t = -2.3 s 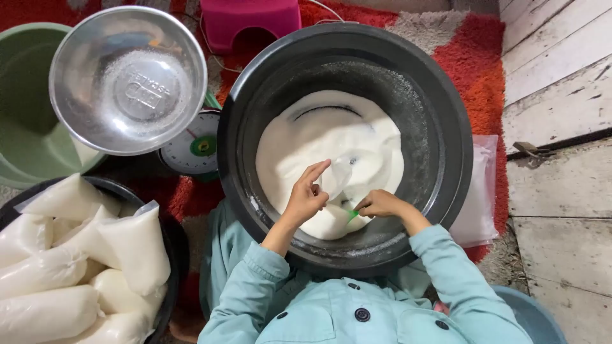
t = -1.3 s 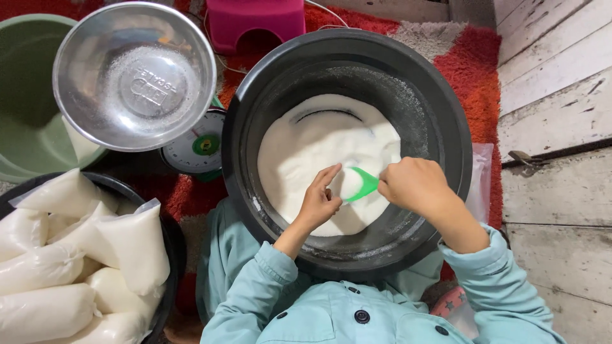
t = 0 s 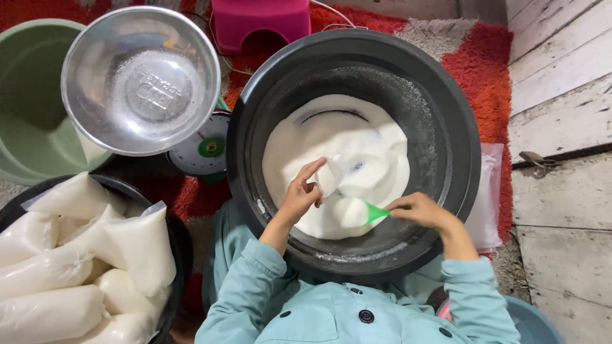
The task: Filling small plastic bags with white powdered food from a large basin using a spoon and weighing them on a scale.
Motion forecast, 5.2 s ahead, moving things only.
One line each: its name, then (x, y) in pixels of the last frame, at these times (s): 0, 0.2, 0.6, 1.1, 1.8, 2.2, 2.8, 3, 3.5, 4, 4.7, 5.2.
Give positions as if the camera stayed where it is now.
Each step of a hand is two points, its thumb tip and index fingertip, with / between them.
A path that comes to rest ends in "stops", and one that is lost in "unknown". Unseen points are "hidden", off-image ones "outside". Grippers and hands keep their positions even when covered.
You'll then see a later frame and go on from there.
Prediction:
green plastic spoon: (371, 212) (383, 191) (368, 177) (351, 174) (338, 216) (356, 214) (362, 174) (354, 172) (337, 168) (360, 175) (367, 190) (356, 172)
small clear plastic bag of white powder: (328, 179) (334, 178) (331, 182) (330, 180) (327, 175) (328, 175) (325, 180) (324, 179) (322, 178) (317, 170) (319, 170) (326, 171)
left hand: (317, 193)/(324, 157) (321, 194)/(326, 158) (323, 195)/(331, 159) (320, 195)/(329, 158) (318, 193)/(321, 153) (317, 193)/(322, 154) (318, 195)/(324, 156) (317, 195)/(324, 156) (314, 195)/(320, 156) (310, 189)/(309, 150) (311, 188)/(310, 149) (320, 190)/(315, 151)
right hand: (394, 213)/(388, 212) (414, 198)/(409, 195) (391, 178)/(391, 178) (368, 178)/(373, 184) (350, 219)/(348, 212) (381, 213)/(374, 210) (390, 171)/(386, 168) (374, 168)/(376, 163) (355, 169)/(361, 179) (383, 181)/(380, 175) (390, 201)/(387, 194) (367, 202)/(370, 187)

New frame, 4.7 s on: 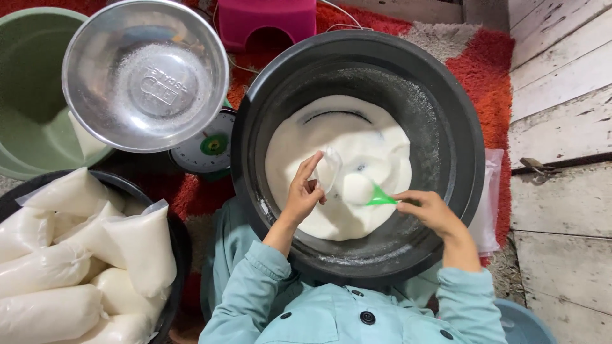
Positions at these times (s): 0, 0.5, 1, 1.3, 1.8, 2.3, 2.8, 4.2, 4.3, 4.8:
green plastic spoon: (375, 195) (369, 179) (363, 179) (363, 181) (361, 179) (348, 182) (369, 158) (348, 216) (357, 210) (385, 176)
small clear plastic bag of white powder: (328, 173) (335, 174) (337, 177) (339, 178) (341, 177) (334, 178) (339, 181) (329, 172) (329, 173) (335, 174)
left hand: (319, 191)/(320, 151) (328, 193)/(325, 153) (330, 192)/(327, 153) (330, 192)/(327, 153) (331, 192)/(329, 154) (330, 193)/(328, 153) (327, 199)/(337, 163) (316, 193)/(314, 153) (318, 193)/(316, 154) (322, 195)/(322, 156)
right hand: (398, 207)/(395, 200) (377, 208)/(379, 193) (364, 211)/(371, 194) (362, 212)/(370, 194) (355, 216)/(367, 195) (344, 220)/(357, 196) (365, 184)/(373, 173) (363, 218)/(360, 218) (377, 216)/(371, 212) (396, 204)/(394, 192)

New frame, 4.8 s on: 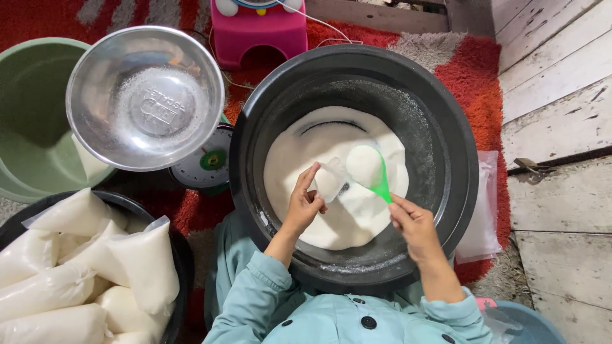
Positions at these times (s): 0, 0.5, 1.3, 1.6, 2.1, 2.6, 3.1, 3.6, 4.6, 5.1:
green plastic spoon: (376, 179) (358, 181) (392, 203) stops
small clear plastic bag of white powder: (330, 180) (333, 181) (331, 183) (331, 184) (327, 191) (354, 176) (375, 174) (389, 162) (366, 157) (365, 159)
left hand: (318, 201)/(317, 163) (320, 201)/(317, 163) (319, 202)/(321, 164) (317, 204)/(319, 164) (328, 205)/(333, 172) (333, 172)/(338, 157) (330, 142)/(330, 132) (332, 166)/(329, 165) (329, 147)/(357, 149) (340, 169)/(345, 148)
right hand: (391, 206)/(388, 194) (368, 211)/(371, 195) (353, 191)/(341, 178) (351, 193)/(343, 186) (310, 204)/(313, 174) (389, 159)/(361, 180) (441, 159)/(405, 186) (486, 142)/(437, 176) (403, 153)/(385, 182) (366, 143)/(362, 177)

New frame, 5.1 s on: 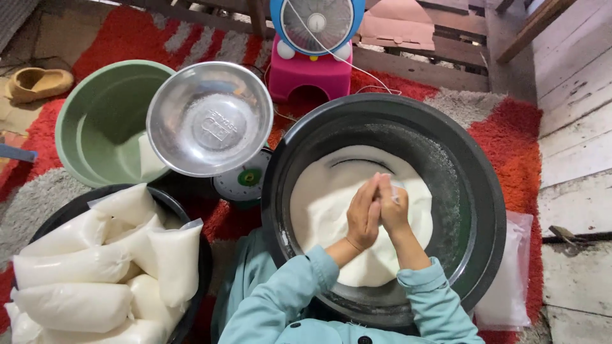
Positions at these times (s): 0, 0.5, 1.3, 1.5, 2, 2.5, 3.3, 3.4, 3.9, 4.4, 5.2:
small clear plastic bag of white powder: (386, 194) (371, 199) (232, 123) (231, 125) (233, 131) stops
left hand: (361, 199)/(368, 182) (354, 175)/(367, 187) (211, 101)/(203, 90) (209, 106)/(200, 96) (225, 115)/(210, 97) (341, 200)/(345, 179) (345, 198)/(346, 185) (345, 198)/(347, 185) (349, 213)/(350, 204) stops
right hand: (387, 177)/(380, 207) (404, 174)/(386, 206) (233, 119)/(242, 116) (233, 127)/(241, 121) (253, 159)/(257, 126) (377, 223)/(384, 213) (380, 227)/(384, 220) (380, 227)/(383, 221) (379, 228)/(382, 221) (379, 227)/(381, 221) (291, 172)/(304, 135)

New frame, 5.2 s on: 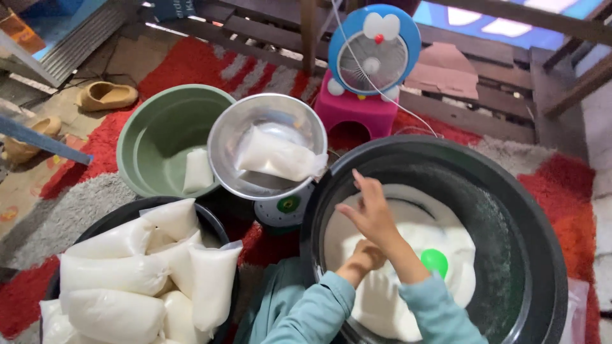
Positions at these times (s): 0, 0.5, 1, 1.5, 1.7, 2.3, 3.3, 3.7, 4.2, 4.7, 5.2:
small clear plastic bag of white powder: (278, 157) (256, 154) (319, 140) (413, 254) (399, 256) (407, 250) (410, 254) stops
left hand: (382, 255)/(381, 248) (381, 259)/(383, 249) (384, 252)/(378, 253) (364, 247)/(369, 241) (369, 251)/(375, 244) (401, 248)/(396, 247) (410, 240)/(410, 240) (408, 240)/(416, 234) (413, 249)/(412, 250) (413, 250)/(424, 244) (411, 249)/(420, 243)
right hand: (335, 205)/(353, 172) (290, 161)/(293, 155) (350, 119)/(350, 122) (432, 248)/(433, 247) (417, 253)/(420, 257) (430, 250)/(431, 260) (446, 260)/(440, 253) (426, 257)/(427, 255) (434, 268)/(435, 258) (419, 268)/(421, 253) (428, 259)/(433, 261)

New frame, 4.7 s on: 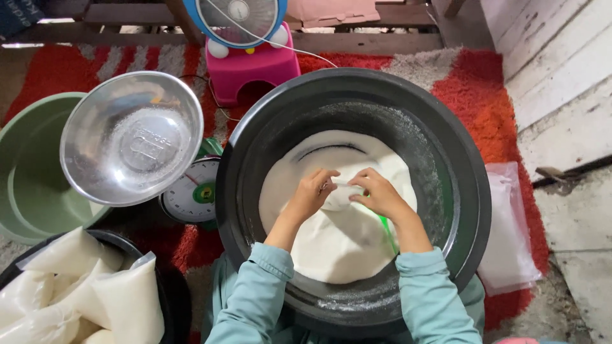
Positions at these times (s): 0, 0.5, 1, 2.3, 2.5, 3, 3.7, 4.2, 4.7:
small clear plastic bag of white powder: (338, 195) (339, 193) (342, 196) (336, 199) (333, 201) (336, 200) (334, 207) (328, 197) (336, 202)
left hand: (335, 186)/(341, 176) (334, 186)/(338, 176) (339, 187)/(336, 188) (328, 200)/(336, 184) (318, 203)/(332, 194) (326, 192)/(330, 187) (329, 191)/(323, 191) (320, 187)/(317, 195) (337, 196)/(332, 200)
right hand: (352, 200)/(350, 186) (356, 188)/(362, 189) (354, 194)/(356, 194) (344, 194)/(342, 194) (347, 202)/(341, 190) (343, 195)/(353, 199) (337, 191)/(341, 206) (341, 179)/(337, 194) (342, 184)/(339, 196)

